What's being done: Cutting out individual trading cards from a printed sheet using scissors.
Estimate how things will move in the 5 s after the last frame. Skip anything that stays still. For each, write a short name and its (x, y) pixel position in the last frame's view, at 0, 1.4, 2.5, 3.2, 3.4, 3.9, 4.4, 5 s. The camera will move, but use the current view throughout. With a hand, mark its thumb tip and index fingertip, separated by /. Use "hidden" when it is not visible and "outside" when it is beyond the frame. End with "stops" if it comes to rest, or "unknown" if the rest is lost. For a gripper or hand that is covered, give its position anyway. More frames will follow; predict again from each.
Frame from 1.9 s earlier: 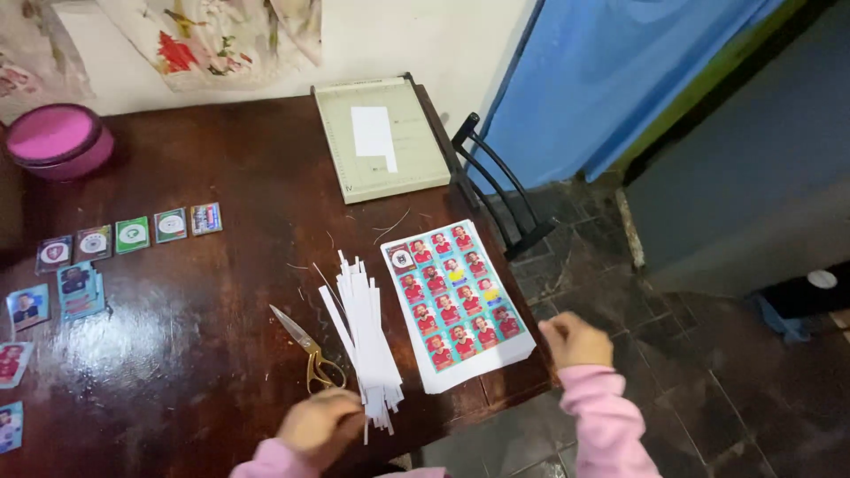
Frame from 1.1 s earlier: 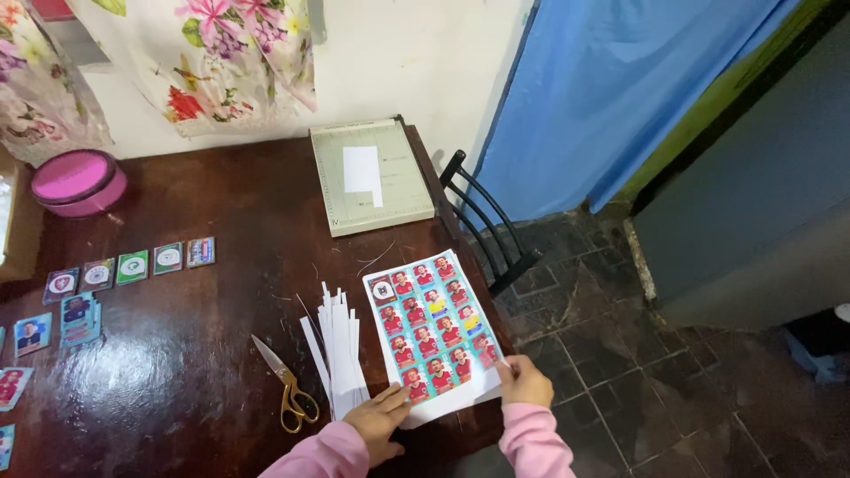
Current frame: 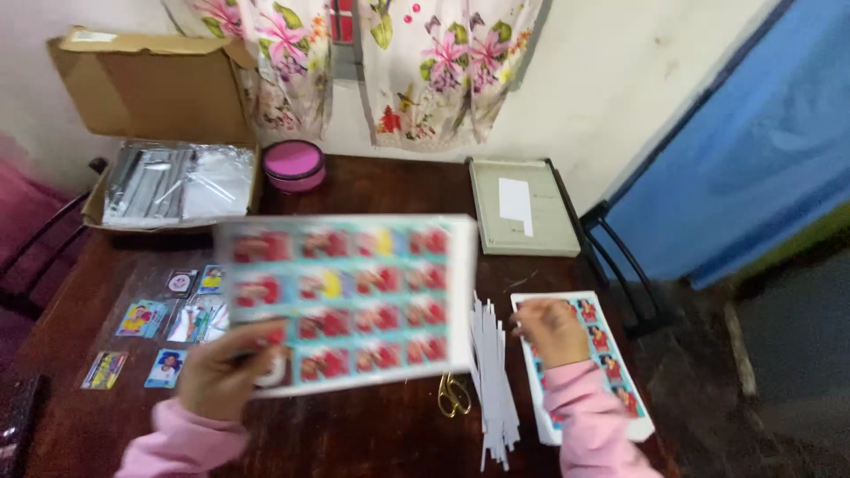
printed sheet of football cards with eagle crest: (345, 304) (324, 256) (346, 265) (336, 263) (332, 270) (328, 270) (345, 293) (357, 313)
gold-handled scissors: (449, 385) (506, 394) (521, 408) (508, 396) (502, 403) (496, 402) (497, 413) (508, 426)
left hand: (275, 359)/(279, 334) (263, 332)/(253, 302) (281, 348)/(274, 314) (268, 346)/(260, 312) (266, 347)/(256, 315) (263, 350)/(255, 317) (265, 358)/(262, 330) (273, 366)/(273, 338)
right hand: (516, 321)/(518, 321) (526, 458)/(502, 423) outside/(510, 461) outside/(508, 467) (495, 475)/(505, 467) (489, 469)/(506, 471) (491, 468)/(503, 474) (521, 469)/(497, 437)

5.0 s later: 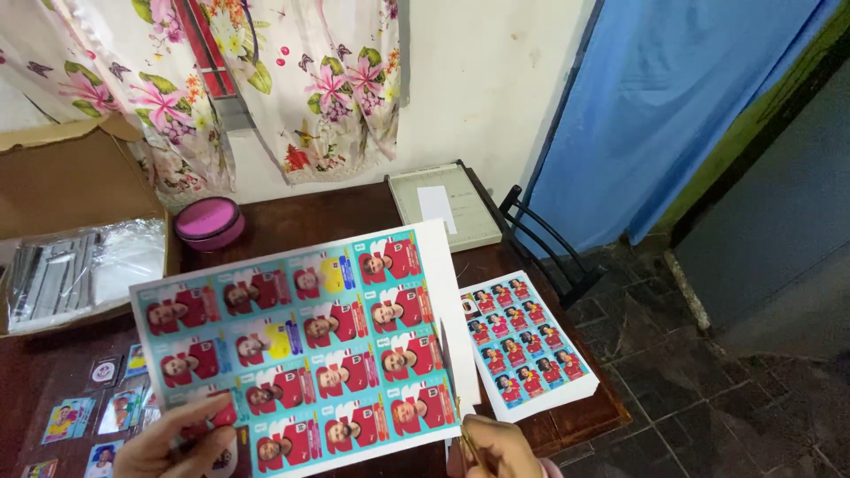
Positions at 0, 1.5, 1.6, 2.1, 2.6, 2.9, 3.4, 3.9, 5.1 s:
printed sheet of football cards with eagle crest: (308, 356) (301, 360) (301, 360) (312, 365) (310, 368) (299, 374) (329, 384) (321, 387) (313, 386)
gold-handled scissors: (462, 428) (464, 424) (464, 423) (464, 413) (460, 404) (458, 397) (468, 404) (466, 402) (467, 410)
left hand: (224, 432)/(219, 404) (227, 438)/(221, 411) (227, 438)/(221, 411) (231, 442)/(226, 413) (228, 442)/(219, 407) (220, 446)/(209, 402) (240, 456)/(234, 413) (237, 461)/(227, 419) (231, 455)/(218, 420)
right hand: (477, 467)/(459, 442) (454, 467)/(474, 465) (454, 465)/(475, 466) (471, 467)/(459, 450) (505, 461)/(460, 469) (496, 458)/(475, 459) (475, 451)/(434, 406) (465, 457)/(438, 401) (455, 459)/(444, 431)

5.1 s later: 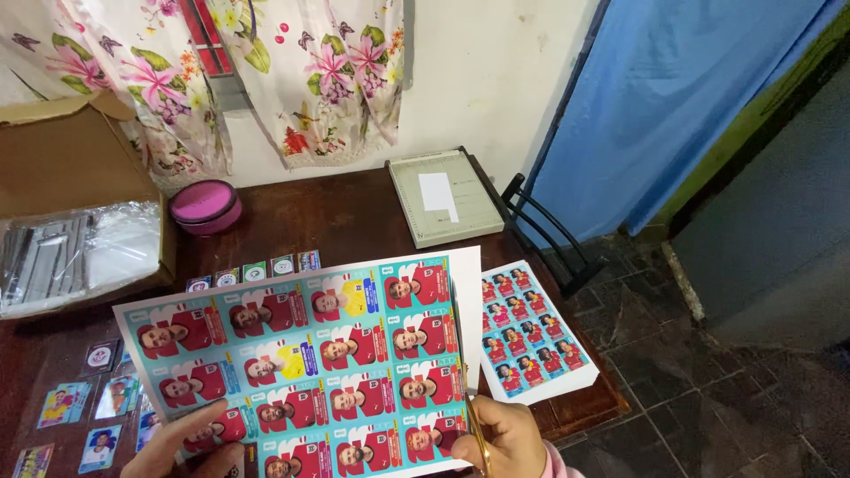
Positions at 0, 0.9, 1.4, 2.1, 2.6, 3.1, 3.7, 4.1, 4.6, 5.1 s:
printed sheet of football cards with eagle crest: (312, 372) (324, 379) (328, 383) (366, 382) (338, 371) (329, 377) (333, 281) (253, 241) (263, 233) (269, 238)
gold-handled scissors: (469, 398) (475, 396) (476, 393) (463, 376) (486, 346) (492, 259) (454, 224) (455, 386) (453, 397) (455, 398)
left hand: (230, 440)/(216, 406) (242, 445)/(232, 407) (247, 449)/(240, 409) (307, 430)/(305, 394) (279, 429)/(274, 389) (243, 434)/(247, 393) (254, 388)/(250, 354) (251, 362)/(222, 326) (255, 368)/(224, 330) (255, 376)/(224, 335)
right hand: (457, 447)/(445, 418) (463, 439)/(446, 409) (458, 433)/(456, 415) (450, 394)/(451, 398) (478, 380)/(478, 387) (465, 321)/(473, 294) (427, 287)/(422, 267) (458, 445)/(456, 429) (464, 466)/(455, 445) (470, 465)/(454, 440)

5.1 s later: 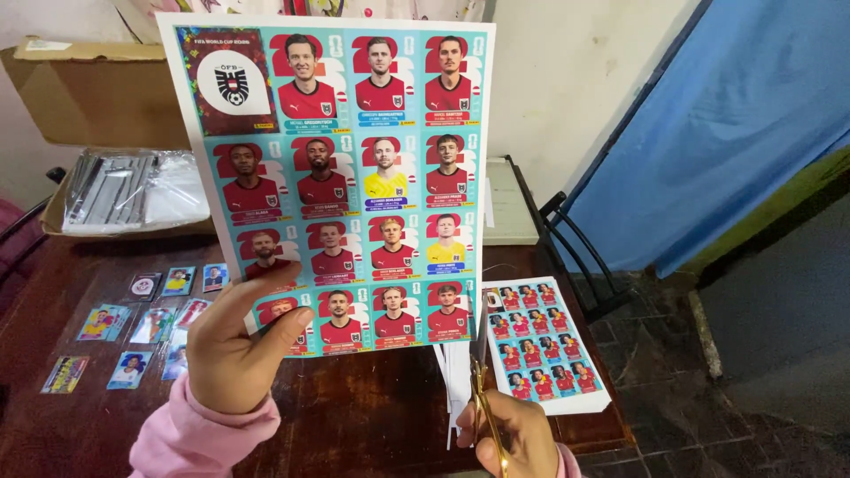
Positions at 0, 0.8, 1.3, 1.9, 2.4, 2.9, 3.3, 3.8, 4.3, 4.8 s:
printed sheet of football cards with eagle crest: (343, 193) (341, 197) (341, 198) (324, 198) (320, 207) (344, 248) (341, 267) (340, 270) (353, 304) (352, 304)
left hand: (306, 317)/(288, 272) (307, 321)/(289, 278) (307, 324)/(288, 280) (301, 326)/(281, 285) (298, 327)/(277, 286) (302, 349)/(289, 309) (302, 364)/(293, 328) (300, 366)/(292, 330) (305, 390)/(297, 355) (304, 386)/(296, 355)
right hand: (487, 445)/(468, 424) (490, 447)/(470, 424) (491, 448)/(469, 424) (463, 448)/(467, 438) (458, 448)/(471, 442) (456, 440)/(465, 432) (451, 435)/(462, 423) (449, 431)/(467, 427) (461, 428)/(453, 404) (453, 423)/(459, 415)

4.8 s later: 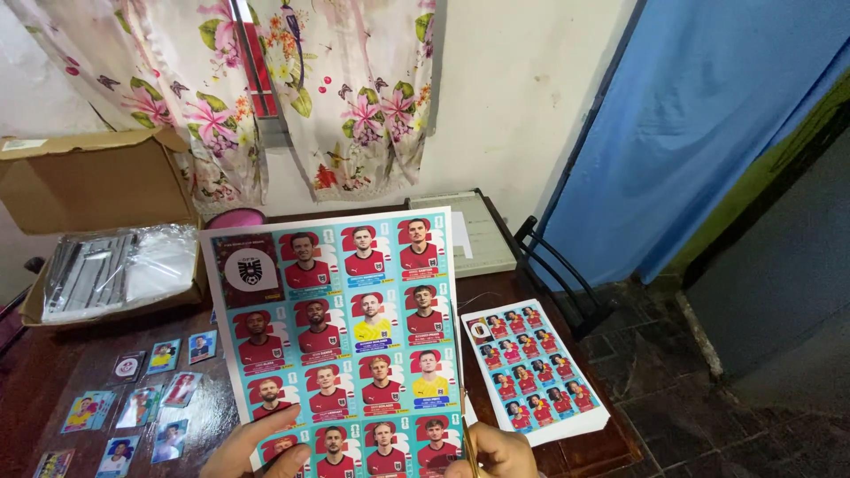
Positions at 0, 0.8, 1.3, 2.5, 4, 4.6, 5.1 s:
printed sheet of football cards with eagle crest: (341, 353) (361, 377) (367, 380) (388, 396) (349, 329) (309, 316) (320, 313)
gold-handled scissors: (465, 417) (472, 405) (476, 403) (480, 398) (495, 272) (507, 384) (490, 421)
left hand: (300, 445)/(289, 413) (311, 464)/(306, 430) (314, 464)/(310, 429) outside/(334, 444) (288, 424)/(285, 394) (265, 414)/(254, 383) (273, 415)/(263, 381)
right hand: (452, 463)/(459, 454) (460, 448)/(454, 434) (463, 445)/(458, 440) (461, 418)/(464, 418) (463, 329)/(466, 321) (490, 439)/(492, 436) outside

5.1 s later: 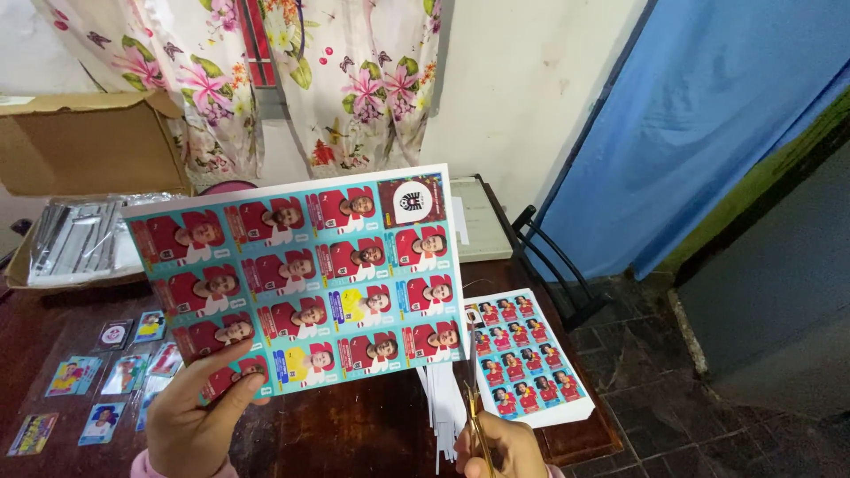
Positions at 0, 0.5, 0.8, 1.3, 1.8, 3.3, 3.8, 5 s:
printed sheet of football cards with eagle crest: (308, 283) (307, 293) (306, 294) (308, 293) (303, 293) (330, 332) (324, 331) (341, 355)
left hand: (256, 381)/(246, 347) (254, 391)/(242, 357) (254, 393)/(242, 358) (255, 394)/(243, 361) (252, 393)/(240, 359) (261, 421)/(259, 388) (259, 421)/(255, 388) (267, 436)/(264, 405)
right hand: (471, 457)/(471, 455) (474, 465)/(470, 457) (470, 467)/(472, 456) (474, 466)/(476, 458) (477, 465)/(480, 469) (476, 457)/(465, 452) (461, 456)/(470, 458) (478, 435)/(458, 400)

